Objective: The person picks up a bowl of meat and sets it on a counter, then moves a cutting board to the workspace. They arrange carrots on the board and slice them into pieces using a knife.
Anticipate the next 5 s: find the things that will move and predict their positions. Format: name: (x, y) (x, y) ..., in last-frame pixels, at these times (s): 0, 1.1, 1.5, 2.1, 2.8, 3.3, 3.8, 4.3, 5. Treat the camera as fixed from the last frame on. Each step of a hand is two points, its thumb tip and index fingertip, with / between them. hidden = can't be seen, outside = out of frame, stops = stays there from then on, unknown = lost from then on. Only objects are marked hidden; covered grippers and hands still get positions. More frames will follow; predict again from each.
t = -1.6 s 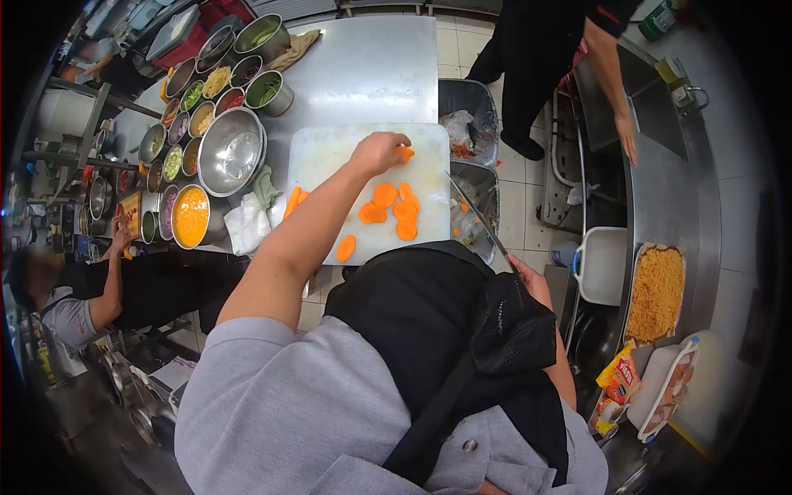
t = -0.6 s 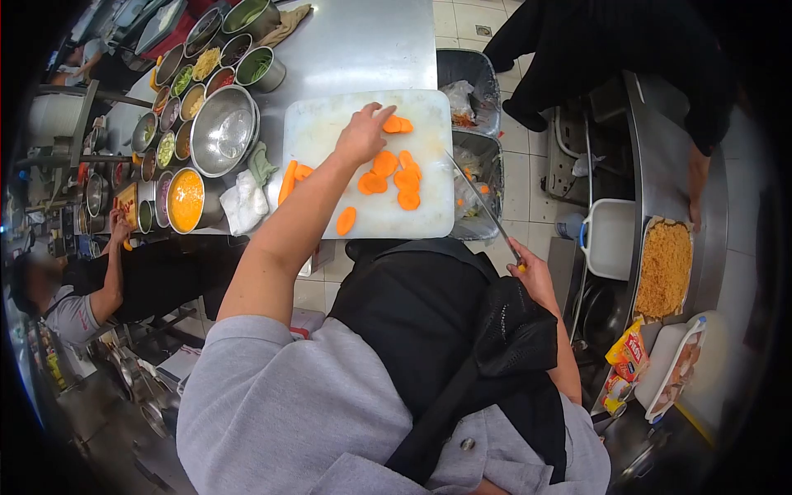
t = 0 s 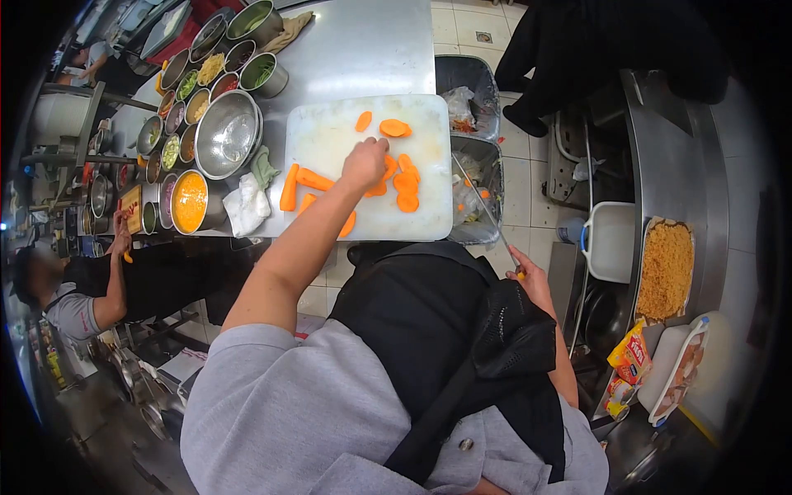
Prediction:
chef's knife with yellow handle: (488, 210) (496, 200) (491, 200) (486, 203) (484, 191) (445, 176) (441, 175) (433, 169) (428, 163)
stack of carrot slices: (395, 129) (411, 131) (401, 133) (401, 133) (414, 161) (409, 158) (411, 162) (408, 157) (405, 154)
oval carrot slice: (364, 121) (364, 121) (364, 121) (358, 123) (340, 166) stops
left hand: (382, 159)/(381, 143) (403, 147)/(413, 127) (396, 197)/(396, 183) (358, 129)/(361, 117) (402, 161)/(417, 149) (407, 166)/(408, 155) (407, 161)/(410, 150) (406, 161)/(406, 153) (402, 162)/(402, 152)
right hand: (509, 273)/(512, 242) (515, 258)/(518, 227) (512, 260)/(514, 230) (503, 251)/(506, 227) (499, 230)/(497, 222) (483, 209)/(480, 201) (489, 212)/(484, 202) (480, 205)/(475, 194) (477, 199)/(471, 186)

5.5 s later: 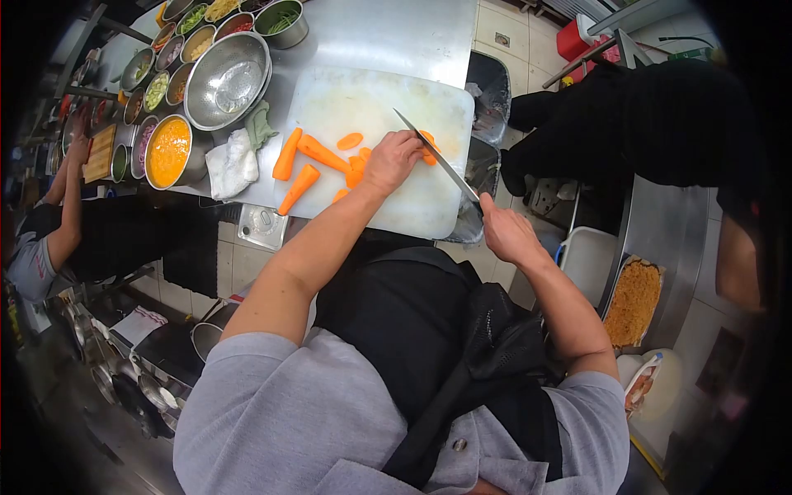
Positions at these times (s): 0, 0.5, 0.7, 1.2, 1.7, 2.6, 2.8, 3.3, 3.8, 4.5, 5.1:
chef's knife with yellow handle: (450, 171) (447, 163) (447, 170) (435, 162) (441, 169) (458, 150) (462, 139) (450, 155) (436, 178) (424, 174) (459, 138)
stack of carrot slices: (424, 148) (425, 144) (426, 145) (425, 141) (430, 134) stops
left hand: (419, 152)/(420, 142) (417, 151)/(420, 143) (416, 151)/(420, 144) (417, 153)/(420, 146) (414, 150)/(415, 145) (435, 154)/(438, 148) (436, 155)/(445, 151) (419, 182)/(426, 173) (419, 182)/(422, 170) (418, 185)/(418, 174) (414, 157)/(412, 145)
right hand: (494, 219)/(491, 208) (486, 209)/(485, 196) (487, 216)/(484, 203) (466, 200)/(467, 189) (478, 213)/(478, 202) (478, 185)/(481, 174) (482, 178)/(486, 168) (473, 191)/(475, 180) (471, 216)/(472, 203) (459, 204)/(458, 192) (482, 184)/(487, 171)

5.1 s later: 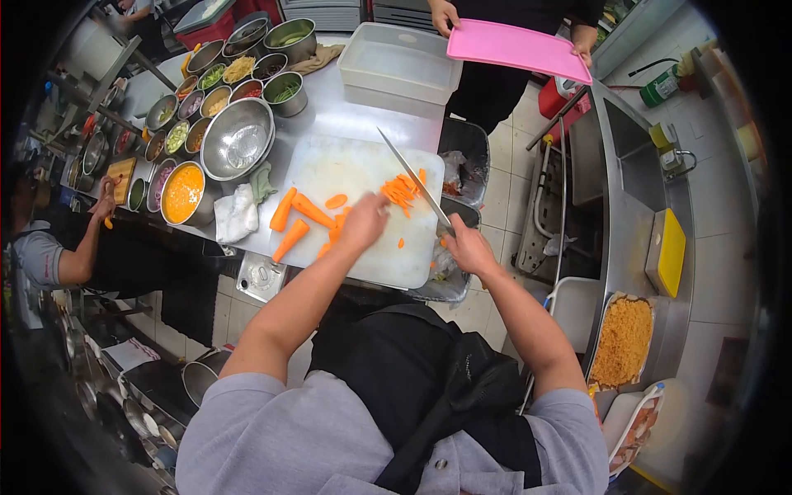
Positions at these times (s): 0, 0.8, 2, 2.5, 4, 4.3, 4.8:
chef's knife with yellow handle: (427, 196) (417, 209) (481, 312) (464, 318) (437, 258) stops
stack of carrot slices: (402, 191) (413, 194) (410, 177) (386, 157) (373, 170) stops
left hand: (388, 214)/(387, 204) (430, 252)/(449, 221) (423, 201)/(426, 194) (389, 170)/(392, 160) (345, 252)/(334, 246) (347, 256)/(334, 244) (347, 237)/(346, 216)
right hand: (448, 235)/(453, 223) (455, 250)/(460, 226) (475, 374)/(500, 351) (461, 369)/(485, 344) (466, 293)/(468, 286) stops

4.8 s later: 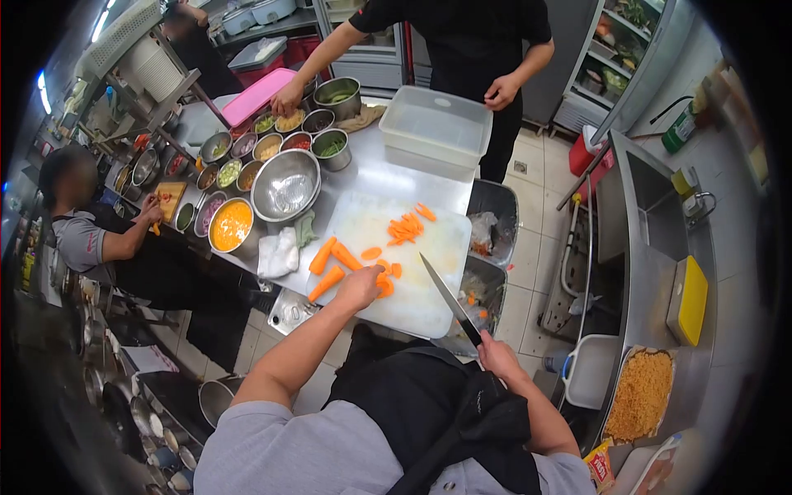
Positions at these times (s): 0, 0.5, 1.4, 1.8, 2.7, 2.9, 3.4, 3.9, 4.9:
stack of carrot slices: (382, 285) (382, 283) (386, 288) (384, 290) (382, 294) (382, 293) (423, 279) stops
left hand: (378, 285)/(378, 267) (378, 276)/(381, 266) (382, 281)/(383, 278) (380, 281)/(381, 279) (377, 290)/(381, 280) (378, 289)/(381, 280) (416, 283)/(421, 269) (395, 267)/(395, 255) (420, 285)/(413, 264)
right hand: (479, 345)/(483, 337) (470, 346)/(476, 340) (464, 341)/(470, 335) (467, 337)/(472, 336) (465, 338)/(471, 331) (465, 338)/(472, 331) (469, 344)/(471, 336) (473, 352)/(475, 343) (478, 338)/(477, 331)

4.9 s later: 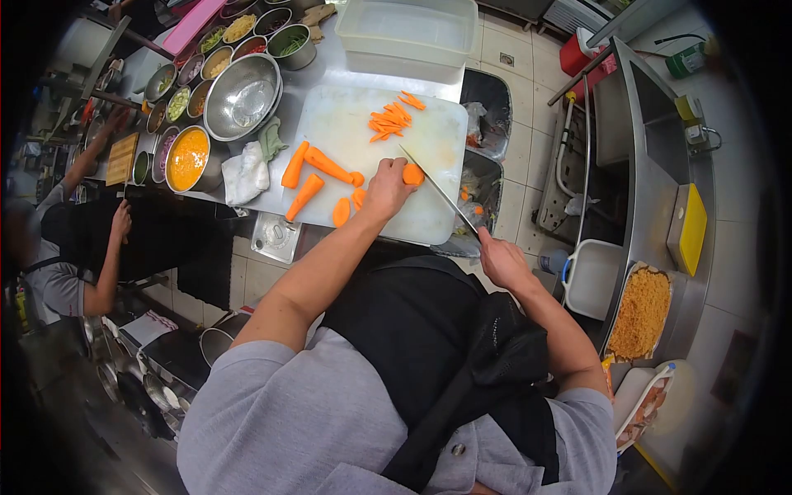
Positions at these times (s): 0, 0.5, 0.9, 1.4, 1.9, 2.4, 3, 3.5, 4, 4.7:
chef's knife with yellow handle: (452, 203) (450, 200) (447, 198) (441, 192) (436, 195) (437, 194) (433, 193) (431, 192) (433, 196) (423, 192)
left hand: (414, 185)/(404, 161) (411, 182)/(409, 166) (407, 179)/(410, 169) (406, 180)/(408, 171) (405, 181)/(405, 170) (403, 185)/(406, 174) (404, 183)/(405, 173) (404, 182)/(404, 174) (402, 180)/(400, 173) (400, 176)/(399, 171)
right hand: (487, 245)/(485, 237) (489, 238)/(488, 229) (492, 237)/(489, 229) (487, 228)/(483, 218) (480, 233)/(477, 224) (486, 234)/(482, 222) (481, 231)/(476, 218) (477, 228)/(472, 214) (475, 231)/(476, 217) (452, 213)/(453, 202)

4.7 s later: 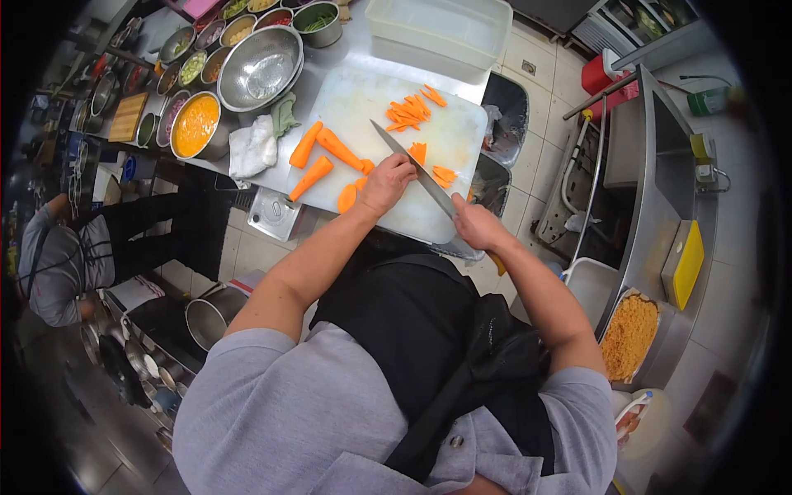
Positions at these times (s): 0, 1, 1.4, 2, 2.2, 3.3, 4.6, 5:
small stack of carrot slices: (349, 196) (349, 203) (369, 188) (375, 193) (374, 195) (386, 189) (414, 181) (414, 181)
left hand: (413, 171)/(413, 165) (349, 200)/(344, 192) (360, 192)/(370, 170) (362, 193)/(378, 176) (361, 197)/(378, 181) (380, 191)/(383, 172) (409, 184)/(411, 173) (408, 178)/(410, 171)
right hand: (460, 215)/(463, 204) (473, 221)/(474, 210) (472, 223)/(474, 209) (468, 229)/(470, 219) (468, 232)/(469, 222) (474, 220)/(475, 207) (474, 222)/(473, 211) (482, 237)/(477, 224)

